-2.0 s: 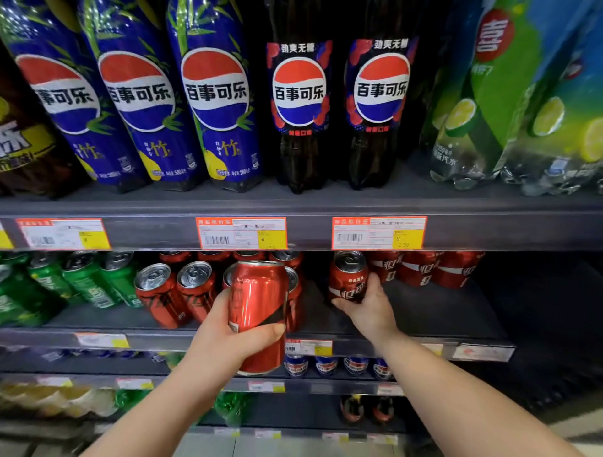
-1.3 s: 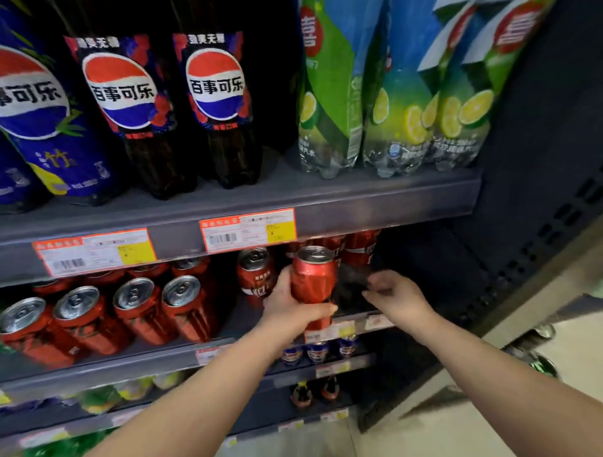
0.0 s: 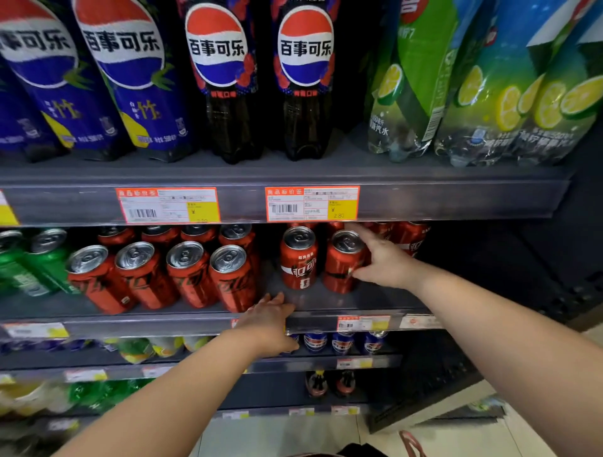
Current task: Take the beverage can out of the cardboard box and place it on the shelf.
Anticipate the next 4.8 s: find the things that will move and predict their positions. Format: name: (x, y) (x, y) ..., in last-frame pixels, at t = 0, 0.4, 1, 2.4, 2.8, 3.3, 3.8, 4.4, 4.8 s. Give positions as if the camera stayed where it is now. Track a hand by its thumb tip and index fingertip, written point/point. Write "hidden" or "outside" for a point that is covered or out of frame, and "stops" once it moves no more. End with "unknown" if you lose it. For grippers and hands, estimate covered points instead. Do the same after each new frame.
red cola can: (343, 261) (342, 261) (341, 257) (329, 282) (329, 282) hidden hidden hidden hidden
left hand: (299, 341)/(296, 299) (295, 339)/(297, 296) (292, 338)/(298, 296) (231, 453)/(222, 372) outside unknown
right hand: (351, 273)/(345, 223) (355, 264)/(338, 218) (347, 263)/(339, 221) outside/(349, 403) outside unknown

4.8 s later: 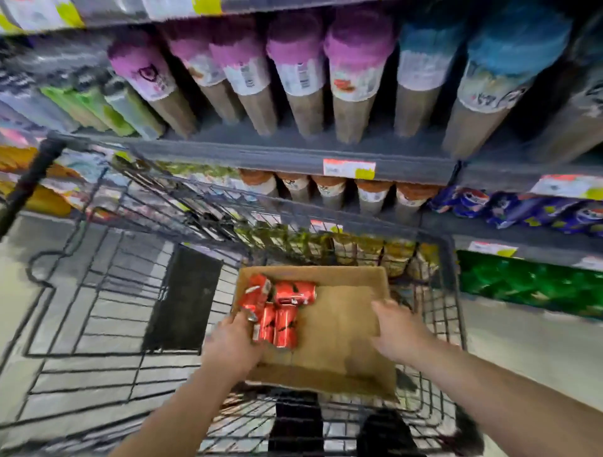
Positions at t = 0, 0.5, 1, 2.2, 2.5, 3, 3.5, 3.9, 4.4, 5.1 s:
red cola can: (285, 326) (285, 326) (287, 325) (212, 297) (216, 298) (266, 285) outside hidden hidden hidden
red cola can: (254, 295) (254, 295) (254, 295) (258, 295) (270, 306) (334, 340) outside hidden hidden hidden
left hand: (265, 336)/(248, 311) (252, 306)/(246, 296) (251, 307)/(246, 287) (218, 290)/(218, 289) (224, 289)/(219, 288) (281, 281)/(279, 267) outside unknown
right hand: (365, 332)/(365, 297) (304, 338)/(311, 322) (274, 333)/(296, 322) (246, 291)/(263, 293) (257, 303)/(271, 298) (317, 328)/(334, 332) outside unknown

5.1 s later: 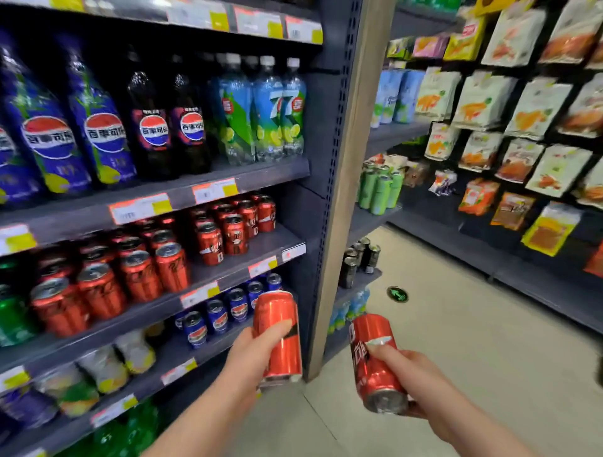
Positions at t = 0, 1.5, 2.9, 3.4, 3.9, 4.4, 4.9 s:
red cola can: (277, 337) (247, 263) (264, 241) (258, 230) stops
red cola can: (378, 364) (282, 227) (282, 217) (282, 217) (282, 217) (282, 217) (277, 224)
left hand: (299, 324)/(283, 322) (256, 241)/(243, 254) (276, 231)/(257, 229) (256, 240)/(240, 245) (250, 259)/(241, 260) (250, 262)/(241, 262) (245, 250)/(246, 249)
right hand: (366, 345)/(368, 359) (272, 229)/(281, 233) (262, 227)/(254, 217) (251, 232)/(249, 220) (257, 228)/(247, 214) (252, 225)/(245, 212) (283, 235)/(263, 225)

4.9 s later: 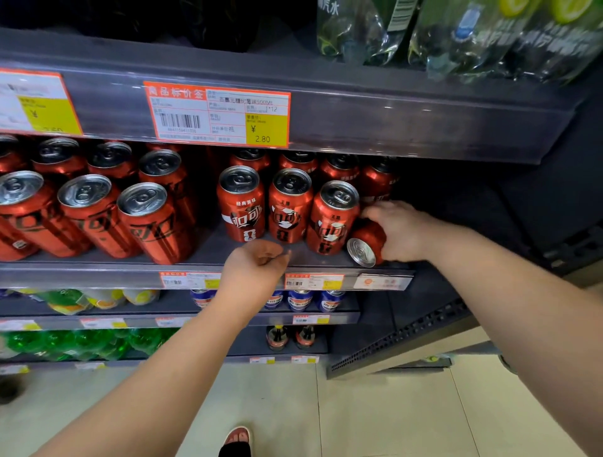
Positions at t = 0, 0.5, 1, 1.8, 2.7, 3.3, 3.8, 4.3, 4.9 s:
red cola can: (369, 240) (385, 222) (398, 228) (383, 224) (382, 216) (379, 221) (379, 215) (379, 208) (381, 205)
left hand: (286, 253)/(288, 250) (312, 256)/(315, 247) (297, 265)/(296, 253) (286, 285)/(286, 253) (262, 283)/(261, 260) (281, 268)/(262, 258) stops
right hand: (376, 249)/(352, 209) (371, 242)/(384, 193) (388, 213)/(416, 193) (377, 227)/(394, 174) (368, 229)/(395, 208) (361, 232)/(386, 210) (359, 229)/(383, 205) (369, 222)/(404, 202) (321, 231)/(349, 220)

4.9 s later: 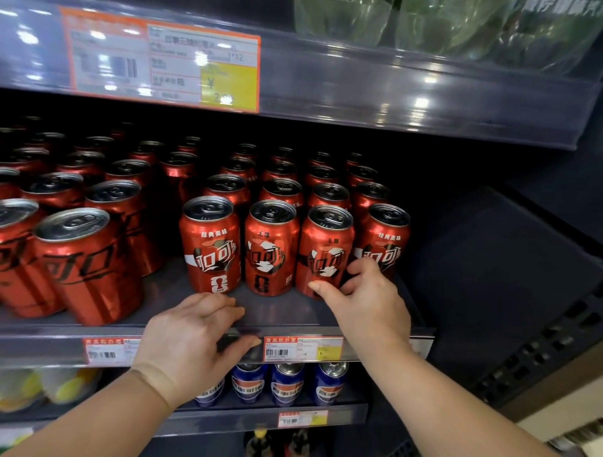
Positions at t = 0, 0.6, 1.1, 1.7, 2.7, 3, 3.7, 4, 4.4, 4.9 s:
red cola can: (324, 252) (328, 247) (326, 247) (329, 245) (324, 234) stops
right hand: (311, 277)/(344, 264) (309, 267)/(333, 264) (311, 267)/(333, 261) (316, 267)/(345, 254) (354, 275)/(400, 252) (358, 264)/(389, 243) (318, 261)/(338, 262) (309, 252)/(342, 249) (315, 249)/(335, 257) (347, 259)/(355, 268)

